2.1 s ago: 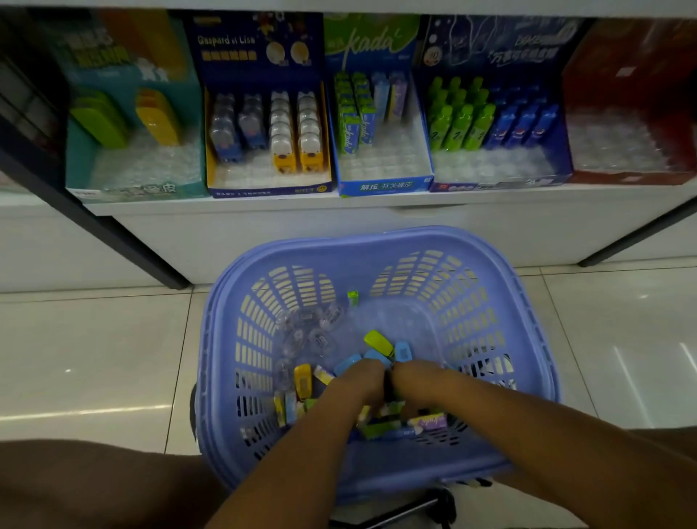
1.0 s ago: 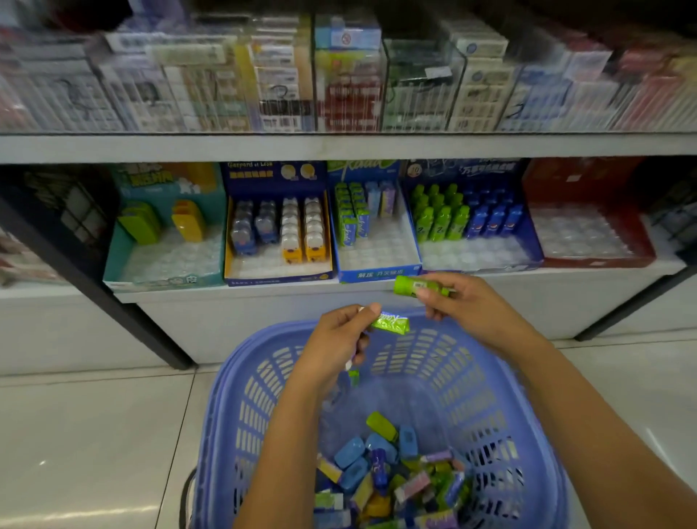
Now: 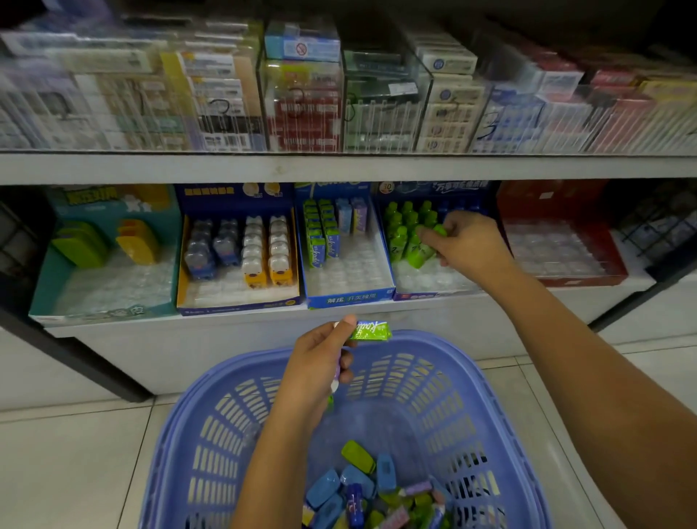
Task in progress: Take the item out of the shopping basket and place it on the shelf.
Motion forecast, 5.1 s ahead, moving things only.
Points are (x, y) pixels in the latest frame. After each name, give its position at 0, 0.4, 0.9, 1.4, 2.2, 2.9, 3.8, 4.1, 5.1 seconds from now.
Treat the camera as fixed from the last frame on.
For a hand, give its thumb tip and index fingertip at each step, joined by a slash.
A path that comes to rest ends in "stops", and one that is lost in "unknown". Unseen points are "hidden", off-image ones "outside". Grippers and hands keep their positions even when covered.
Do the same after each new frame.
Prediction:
green bottle-shaped eraser: (424, 250) (404, 257) (402, 259) (400, 260) hidden hidden hidden hidden hidden
green and blue Kada eraser: (369, 330) (363, 328) (365, 329) (367, 330) (340, 288) (338, 249) stops
purple and yellow Kada eraser: (335, 378) (330, 379) (332, 380) (336, 381) (287, 329) (277, 342) (309, 313) (340, 290) (363, 222)
left hand: (352, 315)/(360, 337) (348, 313)/(353, 337) (349, 314)/(356, 337) (353, 316)/(360, 339) (310, 306)/(306, 289) (260, 319)/(271, 302) (313, 320)/(316, 300) (344, 293)/(345, 279) (373, 321)/(351, 273)
right hand: (418, 227)/(447, 238) (395, 246)/(412, 240) (388, 246)/(407, 239) (391, 248)/(407, 246) (345, 277)/(343, 268) (333, 242)/(328, 229) (328, 252)/(333, 238) (345, 283)/(340, 270) (360, 212)/(357, 207)

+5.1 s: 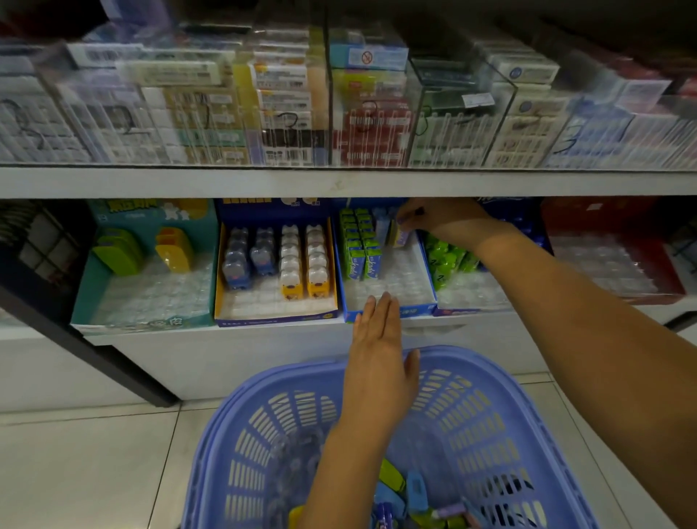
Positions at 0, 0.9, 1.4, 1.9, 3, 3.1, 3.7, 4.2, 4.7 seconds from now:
purple and yellow Kada eraser: hidden hidden hidden (424, 489) (476, 298) (454, 272) (408, 240) (404, 245) (403, 244)
light blue cased eraser: hidden hidden hidden hidden (357, 329) (363, 325) (363, 322) (355, 316) (308, 325)
dark blue bottle-shaped eraser: (382, 517) (382, 517) (382, 505) (382, 492) (331, 363) (334, 359) (330, 354) (325, 348) (275, 350)
left hand: (415, 338)/(392, 287) outside/(387, 506) (395, 521)/(384, 501) (378, 461)/(383, 474) (344, 321)/(352, 324) (348, 319)/(354, 322) (352, 322)/(353, 315) (347, 321)/(346, 310) (296, 316)/(298, 317)
right hand: (399, 222)/(393, 216) (426, 491)/(413, 460) (419, 499)/(406, 463) (421, 502)/(412, 471) (469, 284)/(434, 277) (447, 261)/(432, 257) (403, 238)/(401, 228) (400, 235)/(403, 229) (315, 352)/(291, 309)

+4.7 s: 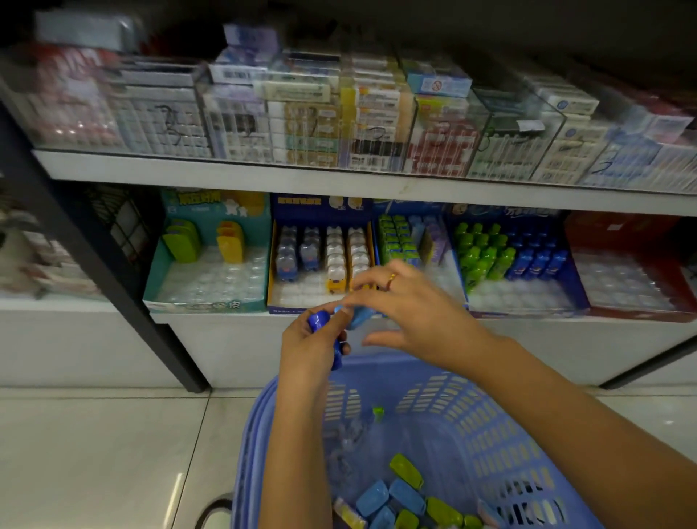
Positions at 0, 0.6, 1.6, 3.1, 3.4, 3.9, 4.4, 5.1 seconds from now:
light blue cased eraser: (358, 314) (256, 217) (255, 240) stops
dark blue bottle-shaped eraser: (326, 335) (228, 342) (236, 326) (580, 267) (565, 270) (566, 275) stops
pink and blue Kada eraser: outside outside outside outside outside outside outside (434, 518)
left hand: (346, 306)/(346, 307) (212, 310)/(232, 304) (218, 310)/(233, 293) (517, 336)/(509, 289) (507, 342)/(506, 293) (515, 344)/(510, 300) outside/(389, 492) (368, 488)/(363, 481)
right hand: (363, 338)/(344, 299) (261, 217)/(259, 198) (258, 229)/(262, 215) (580, 267)/(584, 258) (567, 265)/(568, 255) (566, 272)/(570, 256) (447, 509)/(431, 442) (437, 523)/(425, 499)

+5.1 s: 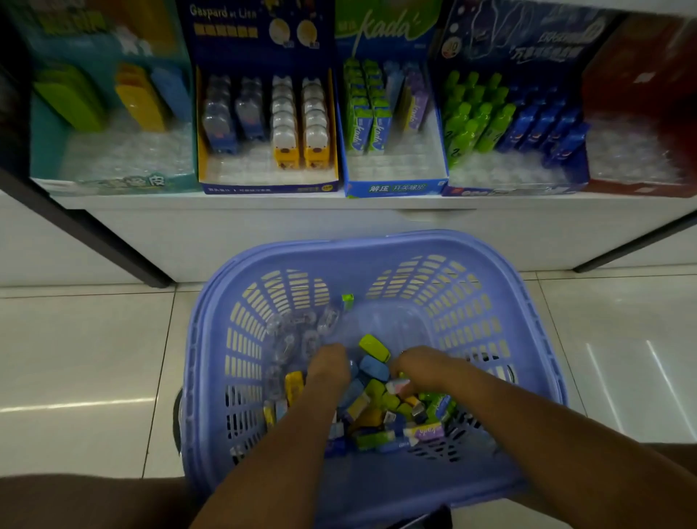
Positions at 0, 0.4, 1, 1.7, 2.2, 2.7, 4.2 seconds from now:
pink and blue Kada eraser: (399, 385) (412, 316) (418, 237) (162, 179) (60, 213) (37, 216) (436, 101)
lime green cased eraser: hidden (415, 337) (415, 249) (250, 97) (68, 106) (66, 115) (59, 115)
light blue cased eraser: hidden (367, 357) (360, 225) (132, 199) (62, 245) (43, 253) (284, 204)
left hand: (340, 364)/(336, 358) (366, 347)/(366, 347) (407, 210)/(396, 234) (153, 157)/(162, 180) (63, 194)/(69, 223) (37, 201)/(57, 230) (249, 150)/(307, 191)
right hand: (401, 389)/(393, 371) (400, 318)/(418, 328) (433, 223)/(411, 232) (238, 97)/(232, 74) (72, 103)/(55, 73) (52, 104)/(48, 82) (446, 107)/(446, 90)

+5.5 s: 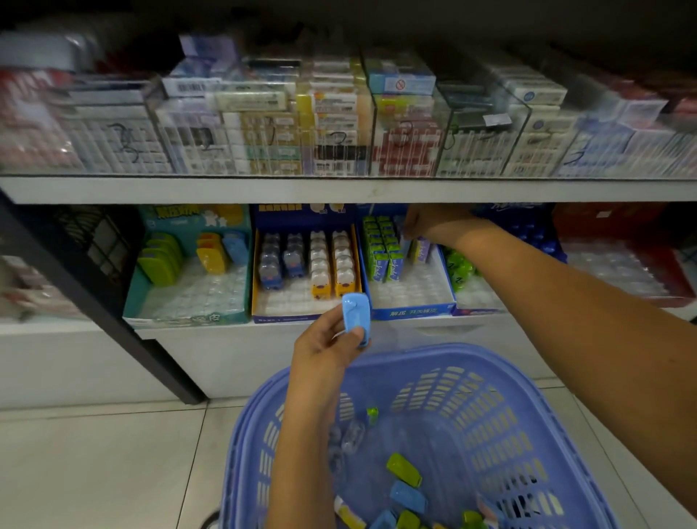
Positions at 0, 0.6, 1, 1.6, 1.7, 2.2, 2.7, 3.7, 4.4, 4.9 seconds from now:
light blue cased eraser: (355, 317) (264, 269) (238, 253) (235, 257) stops
lime green cased eraser: (404, 470) (404, 470) (404, 470) (404, 470) (404, 470) (404, 470) (399, 441) (382, 351) (196, 257) (150, 277)
light blue cased eraser: (408, 496) (408, 496) (408, 496) (408, 496) (408, 496) (408, 496) (408, 496) (342, 351) (196, 337) (159, 347)
left hand: (359, 329)/(358, 303) (241, 293)/(235, 273) (251, 318)/(233, 295) (245, 313)/(235, 290) (245, 314)/(244, 296) (377, 493)/(380, 489) (390, 527)/(396, 515) (358, 357)/(372, 352) (189, 311)/(220, 327) (119, 333)/(161, 338)
right hand: (401, 231)/(411, 233) (271, 265)/(264, 246) (238, 249)/(235, 234) (231, 242)/(235, 220) (247, 264)/(241, 241) (413, 494)/(388, 437) (425, 510)/(395, 477) (386, 348)/(388, 329) (202, 259)/(203, 238) (159, 273)/(154, 262)

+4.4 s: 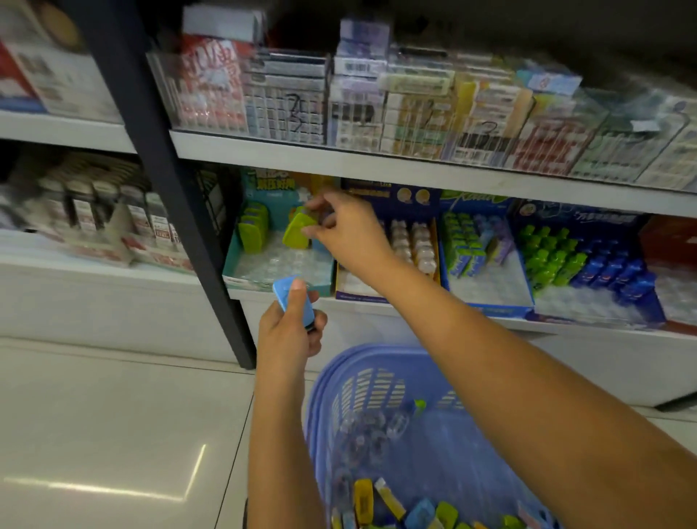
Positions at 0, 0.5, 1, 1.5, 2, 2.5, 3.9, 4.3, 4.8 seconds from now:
lime green cased eraser: (298, 228) (245, 243) stops
light blue cased eraser: (294, 301) (254, 306) (282, 293) (323, 231) (314, 242) stops
lime green cased eraser: hidden hidden hidden hidden hidden hidden (448, 520) (465, 497) (477, 377)
bunch of yellow and green Kada erasers: hidden hidden hidden hidden hidden hidden hidden (433, 483) (425, 376)
left hand: (297, 276)/(321, 295) (228, 288)/(262, 298) (282, 294)/(290, 308) (333, 282)/(319, 260) (340, 288)/(327, 267) (337, 287)/(328, 268) (404, 527)/(385, 515) (453, 501)/(437, 494) (456, 371)/(466, 384)
right hand: (305, 230)/(307, 211) (255, 240)/(250, 229) (259, 247)/(247, 241) (331, 222)/(328, 212) (318, 230)/(318, 229) (324, 224)/(325, 208) outside/(435, 528) (451, 493)/(445, 488) (482, 395)/(482, 374)

